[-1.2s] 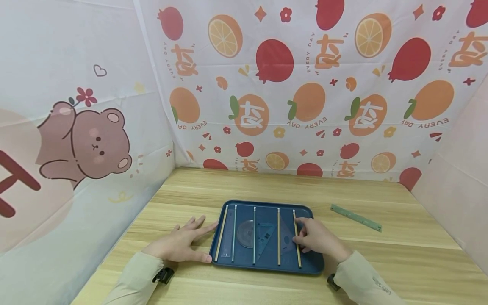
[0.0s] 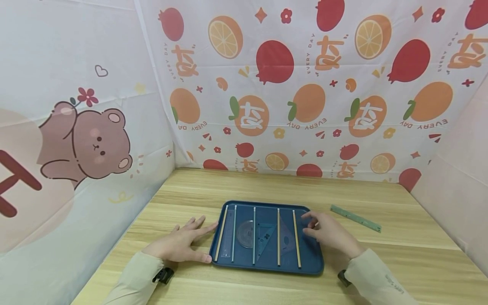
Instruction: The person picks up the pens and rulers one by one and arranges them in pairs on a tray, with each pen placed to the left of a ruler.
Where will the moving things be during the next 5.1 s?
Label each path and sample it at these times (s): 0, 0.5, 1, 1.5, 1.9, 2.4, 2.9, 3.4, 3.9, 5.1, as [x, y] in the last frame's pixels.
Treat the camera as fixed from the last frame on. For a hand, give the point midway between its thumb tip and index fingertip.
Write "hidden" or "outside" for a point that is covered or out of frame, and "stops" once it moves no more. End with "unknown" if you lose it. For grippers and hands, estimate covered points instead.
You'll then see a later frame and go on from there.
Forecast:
right hand: [290, 227] [301, 220] [317, 214] [335, 214] [337, 220] [338, 223] [337, 221] stops

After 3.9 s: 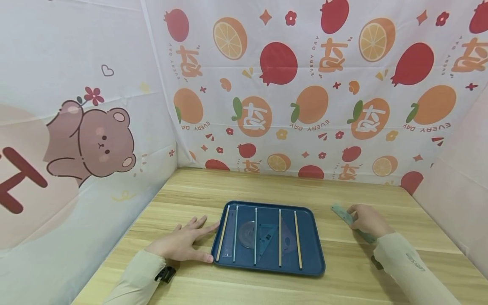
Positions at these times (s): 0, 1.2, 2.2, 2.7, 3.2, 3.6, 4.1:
translucent green straight ruler: [354, 223] [352, 221] [352, 222] [351, 221] [347, 222] [343, 219] [341, 219]
right hand: [338, 221] [338, 220] [338, 219] [335, 219] [333, 219] [330, 216] [329, 215]

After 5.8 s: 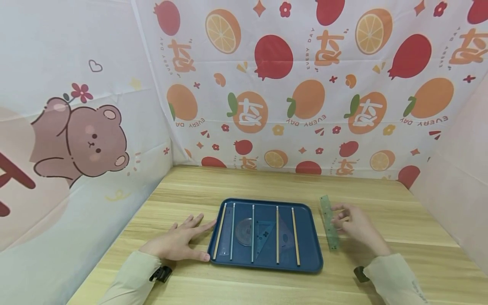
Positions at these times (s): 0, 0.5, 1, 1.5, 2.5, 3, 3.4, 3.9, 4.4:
translucent green straight ruler: [329, 223] [325, 222] [321, 223] [320, 219] [310, 228] [309, 229] [306, 232] stops
right hand: [320, 218] [315, 218] [311, 218] [311, 214] [300, 219] [298, 220] [294, 221] [291, 225] [292, 227]

